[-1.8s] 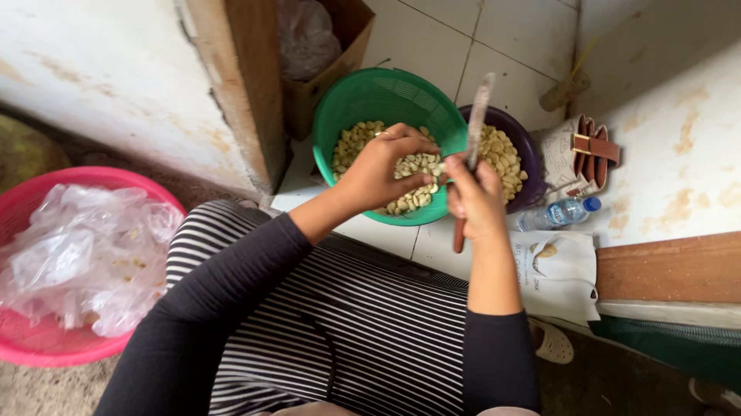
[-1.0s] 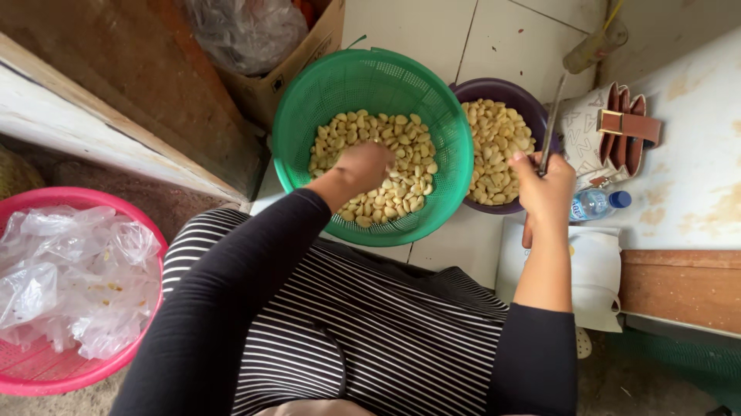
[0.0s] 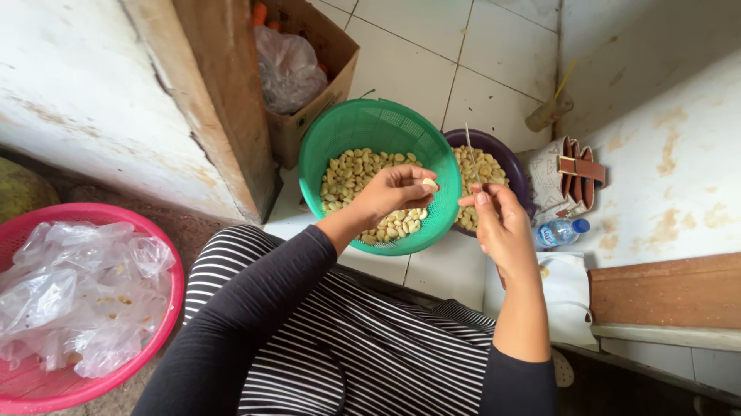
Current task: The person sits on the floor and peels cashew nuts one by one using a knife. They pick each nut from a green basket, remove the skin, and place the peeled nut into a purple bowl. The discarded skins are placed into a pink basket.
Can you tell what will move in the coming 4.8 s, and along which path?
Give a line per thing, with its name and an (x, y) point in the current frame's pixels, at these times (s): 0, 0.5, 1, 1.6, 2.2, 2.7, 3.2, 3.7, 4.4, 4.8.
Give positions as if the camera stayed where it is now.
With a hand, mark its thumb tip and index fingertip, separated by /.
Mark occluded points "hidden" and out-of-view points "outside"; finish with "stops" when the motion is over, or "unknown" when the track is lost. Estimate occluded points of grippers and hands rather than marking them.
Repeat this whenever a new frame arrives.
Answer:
knife with wooden handle: (478, 185) (439, 219) (434, 220) (435, 219) (418, 225) (417, 217) (419, 208) (439, 224) (440, 223) (439, 230)
pale cashew nut: (430, 184) (429, 193) (425, 197) (424, 196) (410, 199) (406, 201) (410, 205) (413, 201) (424, 208) (426, 213)
left hand: (427, 187)/(432, 179) (420, 195)/(429, 185) (418, 199)/(420, 190) (420, 195)/(422, 186) (401, 203)/(406, 194) (403, 204)/(406, 194) (409, 210)/(411, 198) (409, 203)/(412, 195) (423, 214)/(427, 200) (423, 213)/(428, 205)
right hand: (481, 193)/(474, 189) (443, 228)/(443, 203) (436, 232)/(437, 202) (436, 230)/(438, 199) (416, 232)/(421, 199) (417, 226)/(419, 201) (419, 218)/(418, 215) (447, 221)/(434, 208) (442, 235)/(440, 211) (438, 238)/(438, 210)

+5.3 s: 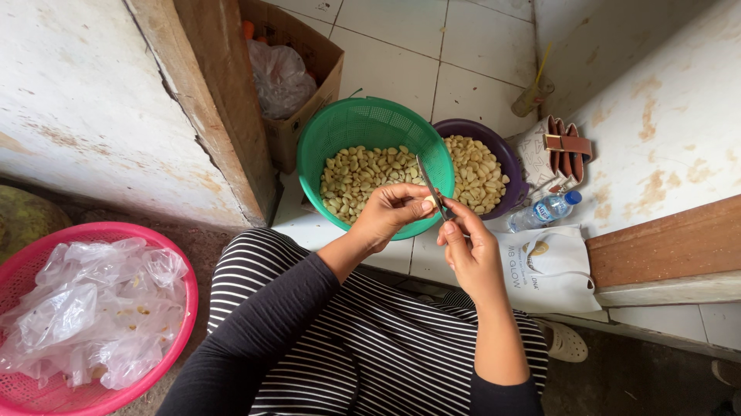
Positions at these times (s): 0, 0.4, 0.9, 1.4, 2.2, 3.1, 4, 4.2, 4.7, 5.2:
knife with wooden handle: (446, 215) (450, 219) (447, 222) (447, 223) (490, 205) (542, 218) (410, 200) (398, 201) (411, 184) (461, 192)
pale cashew nut: (431, 202) (434, 202) (437, 202) (438, 201) (438, 200) (519, 156) hidden hidden hidden hidden
left hand: (426, 203)/(433, 195) (428, 206)/(436, 191) (428, 203)/(436, 196) (429, 203)/(436, 197) (431, 203)/(437, 196) (502, 172)/(504, 165) (339, 224)/(334, 211) (205, 233)/(197, 225) (131, 195)/(148, 206) (374, 169)/(371, 159)
right hand: (445, 225)/(443, 200) (455, 224)/(445, 204) (446, 230)/(448, 205) (445, 229)/(449, 199) (496, 209)/(489, 193) (553, 204)/(535, 199) (384, 213)/(385, 209) (372, 211)/(375, 210) (389, 183)/(396, 193) (447, 187)/(460, 158)

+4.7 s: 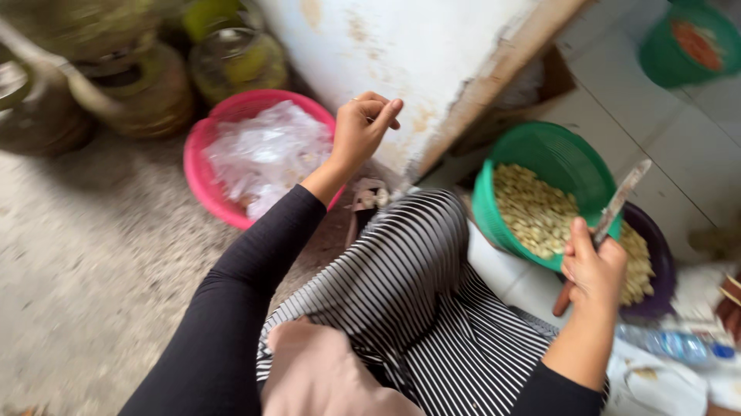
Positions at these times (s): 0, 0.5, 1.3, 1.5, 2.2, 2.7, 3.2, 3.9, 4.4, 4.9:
knife with wooden handle: (599, 236) (632, 274) (629, 282) (638, 288) (639, 264) (606, 257) (611, 261) (607, 257) (617, 261) (663, 323)
pale cashew nut: hidden hidden hidden hidden (620, 231) (604, 236) (603, 239) (595, 243) (601, 257) (623, 288)
left hand: (399, 103)/(397, 117) (556, 204)/(559, 195) (539, 223)/(555, 220) (541, 222)/(557, 218) (611, 224)/(616, 223) (599, 237)/(614, 232) (597, 238)/(610, 235) (592, 243)/(598, 241) (601, 259)/(604, 257) (620, 286)/(631, 286)
right hand: (577, 222)/(575, 234) (624, 261)/(650, 247) (612, 274)/(611, 277) (620, 279)/(618, 280) (643, 269)/(640, 254) (606, 265)/(619, 241) (607, 266)/(628, 242) (603, 263)/(609, 251) (615, 267)/(609, 270) (675, 323)/(664, 328)

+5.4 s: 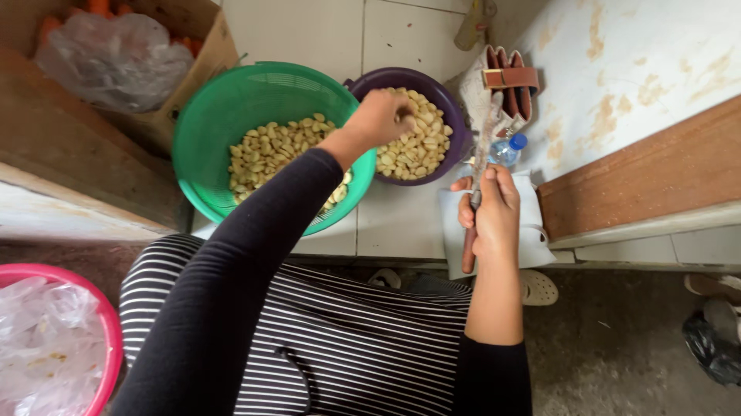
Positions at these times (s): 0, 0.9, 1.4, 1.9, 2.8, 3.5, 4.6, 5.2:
knife with wooden handle: (478, 185) (461, 182) (438, 183) (355, 155) (302, 153) (367, 154) (409, 150) (414, 153)
bits of nut skin: (472, 162) (429, 172) (394, 175) hidden hidden hidden hidden hidden
left hand: (414, 121)/(412, 110) (424, 183)/(440, 162) (389, 175)/(397, 170) (195, 190)/(196, 182) outside (224, 166)/(222, 161) (346, 135)/(355, 127) (342, 137)/(344, 136)
right hand: (491, 170)/(478, 171) (443, 182)/(440, 180) (421, 185)/(408, 180) (331, 159)/(341, 168) (277, 147)/(291, 162) (345, 148)/(355, 163) (392, 161)/(399, 161) (398, 162)/(404, 161)

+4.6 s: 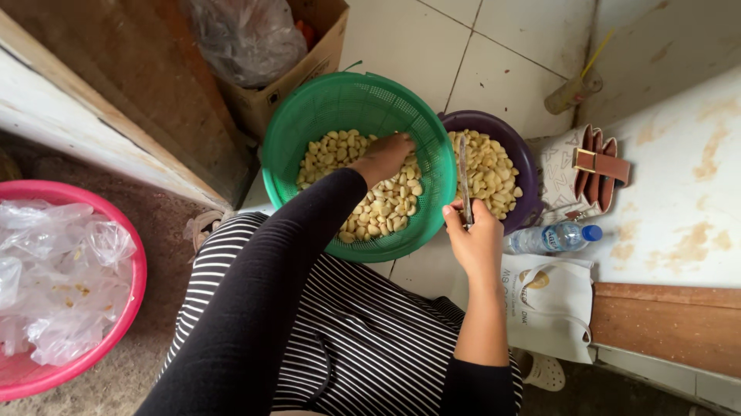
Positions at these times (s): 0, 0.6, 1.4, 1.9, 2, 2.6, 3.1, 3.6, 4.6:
knife with wooden handle: (467, 203) (471, 209) (455, 226) (381, 234) (376, 242) (359, 237) (360, 239) (369, 227) (380, 207)
pale cashew nut: hidden hidden (401, 188) (365, 203) (366, 202) (357, 199) (358, 199) (364, 201) (374, 202)
left hand: (401, 158)/(412, 153) (395, 159)/(397, 158) (405, 195)/(400, 186) (362, 212)/(373, 190) (359, 212)/(368, 191) (350, 207)/(358, 190) (352, 210)/(362, 190) (360, 210)/(367, 193) (373, 208)/(376, 191)
right hand: (446, 209)/(452, 211) (452, 213)/(457, 213) (460, 229)/(440, 218) (386, 244)/(387, 214) (373, 249)/(379, 214) (353, 244)/(362, 208) (355, 245)/(362, 207) (365, 235)/(371, 205) (379, 219)/(382, 215)

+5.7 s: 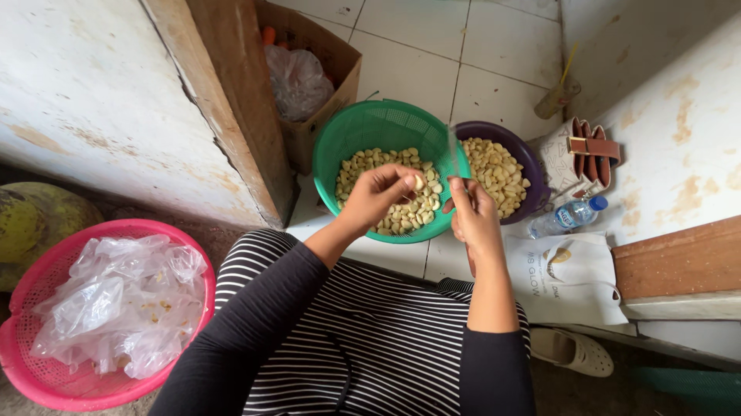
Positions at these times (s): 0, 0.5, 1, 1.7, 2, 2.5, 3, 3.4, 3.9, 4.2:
knife with wooden handle: (459, 187) (471, 192) (459, 203) (551, 207) (533, 202) (527, 205) (526, 205) (526, 201) (496, 193) (484, 181)
pale cashew nut: (417, 181) (402, 175) (430, 196) hidden hidden hidden hidden hidden hidden hidden
left hand: (410, 180)/(419, 180) (396, 170)/(401, 174) (430, 194)/(424, 190) (399, 150)/(395, 153) (402, 158)/(391, 162) (400, 175)/(416, 170) (408, 170)/(413, 168) (400, 174)/(409, 168) (426, 163)/(420, 156) (446, 175)/(442, 154)
right hand: (455, 184)/(448, 187) (440, 190)/(446, 196) (435, 208)/(438, 206) (526, 205)/(539, 196) (512, 204)/(522, 195) (511, 204)/(519, 195) (511, 204)/(518, 193) (509, 201)/(516, 190) (482, 193)/(489, 186) (489, 187)/(475, 175)

